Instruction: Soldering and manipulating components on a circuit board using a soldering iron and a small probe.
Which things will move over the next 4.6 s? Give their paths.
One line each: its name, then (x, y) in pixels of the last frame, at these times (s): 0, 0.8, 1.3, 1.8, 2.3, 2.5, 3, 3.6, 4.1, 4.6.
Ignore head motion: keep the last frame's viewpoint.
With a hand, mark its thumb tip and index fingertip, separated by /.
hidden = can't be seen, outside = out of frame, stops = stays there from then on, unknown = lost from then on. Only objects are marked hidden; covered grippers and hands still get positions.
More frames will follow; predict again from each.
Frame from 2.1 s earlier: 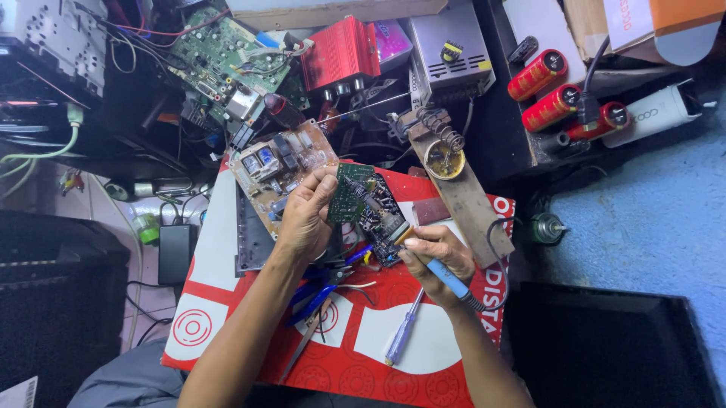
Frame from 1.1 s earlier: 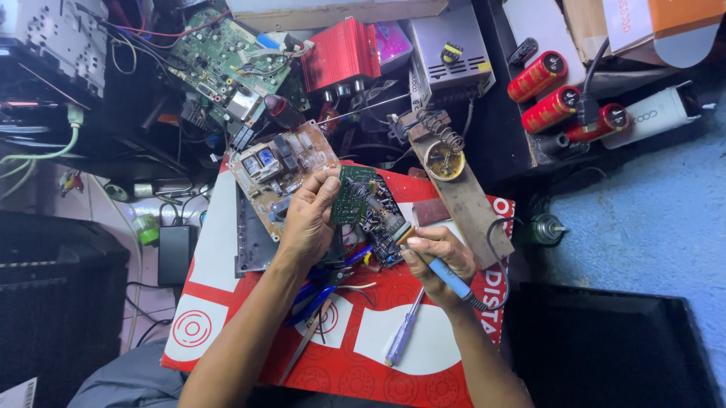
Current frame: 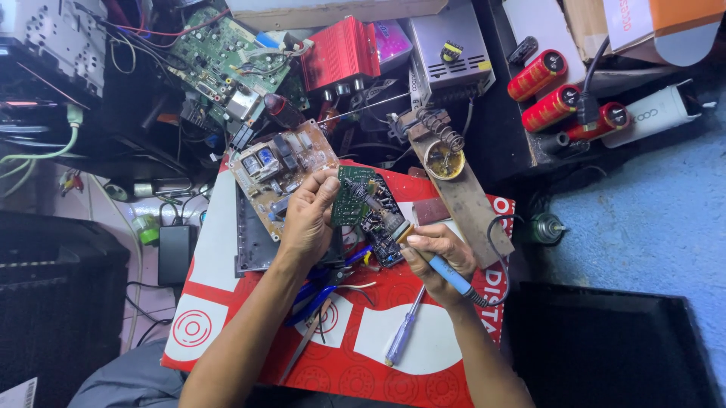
small green and yellow circuit board: (353, 195) (355, 193) (350, 199) (346, 202) (344, 206) (345, 207) (346, 210) (347, 210) stops
blue-handled soldering iron: (416, 243) (423, 241) (422, 243) (421, 242) (427, 240) (432, 237) stops
left hand: (336, 177)/(341, 172) (331, 175)/(336, 175) (333, 176)/(339, 178) (338, 179)/(354, 164) (336, 185)/(352, 165) (337, 188)/(350, 167) (335, 188)/(351, 164) (334, 188)/(348, 165) (341, 189)/(343, 164) (338, 185)/(352, 162)
right hand: (406, 250)/(409, 239) (414, 247)/(419, 238) (414, 251)/(419, 242) (414, 250)/(421, 241) (422, 247)/(428, 240) (428, 245)/(432, 236) (429, 245)/(433, 236) (427, 245)/(431, 237) (433, 240)/(438, 230) (431, 239)/(435, 229)

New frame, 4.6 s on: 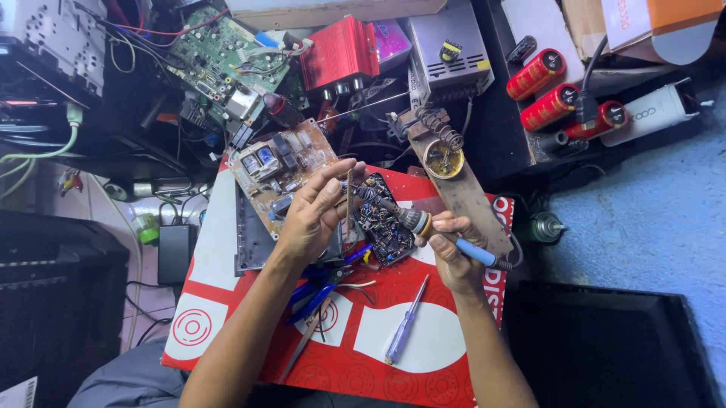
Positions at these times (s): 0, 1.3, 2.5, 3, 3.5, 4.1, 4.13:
blue-handled soldering iron: (433, 231) (416, 242) (420, 242) (420, 242) (420, 242) (439, 228) (439, 228)
left hand: (337, 183)/(351, 161) (332, 176)/(344, 178) (330, 174)/(344, 180) (336, 173)/(346, 174) (334, 174)/(347, 174) (338, 171)/(358, 177) (338, 172)/(359, 177)
right hand: (431, 237)/(435, 228) (408, 249)/(412, 240) (411, 250)/(416, 241) (412, 249)/(416, 240) (411, 251)/(415, 242) (435, 238)/(439, 229) (435, 238)/(438, 228)

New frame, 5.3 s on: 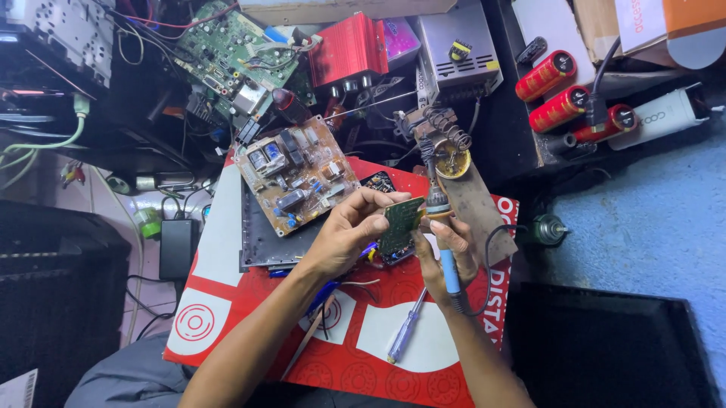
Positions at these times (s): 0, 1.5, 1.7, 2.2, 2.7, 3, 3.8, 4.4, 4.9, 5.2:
small green and yellow circuit board: (400, 224) (418, 234) (418, 233) (420, 236) (402, 226) (396, 229) (410, 227) (410, 230) (409, 242) (406, 245)
left hand: (392, 217)/(393, 201) (419, 260)/(405, 234) (415, 256)/(403, 232) (421, 259)/(407, 240) (410, 251)/(406, 253) (400, 260)/(402, 263) (417, 254)/(388, 232) (417, 259)/(392, 237) (425, 276)/(402, 240) (426, 274)/(405, 240)
right hand: (416, 232)/(433, 222) (413, 248)/(447, 225) (411, 245)/(444, 225) (416, 249)/(448, 227) (420, 239)/(447, 225) (419, 245)/(445, 225) (413, 251)/(443, 223) (415, 244)/(442, 224) (420, 242)/(441, 224) (423, 241)/(443, 222)

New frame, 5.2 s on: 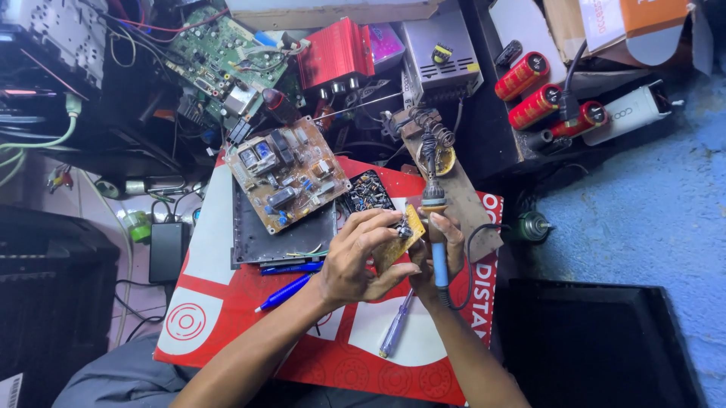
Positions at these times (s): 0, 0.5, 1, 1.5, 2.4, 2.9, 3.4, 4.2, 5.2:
small green and yellow circuit board: (399, 239) (398, 242) (403, 242) (400, 239) (399, 235) (403, 233) (382, 226) (348, 196) (349, 195)
blue-handled soldering iron: (436, 214) (435, 215) (436, 216) (445, 212) (446, 210) (447, 210) (445, 211) (422, 249) (404, 257)
left hand: (419, 265)/(397, 233) (424, 287)/(390, 237) (430, 284)/(399, 244) (406, 258)/(394, 231) (385, 225)/(391, 217) (392, 226)/(398, 217) (373, 202)/(383, 201) (327, 172)/(340, 177) (321, 176)/(334, 180)
right hand: (415, 237)/(435, 218) (418, 237)/(437, 217) (416, 239)/(437, 220) (410, 235)/(444, 214) (409, 228)/(446, 211) (410, 226)/(447, 210) (429, 231)/(444, 212) (416, 252)/(425, 249) (391, 257)/(399, 252)

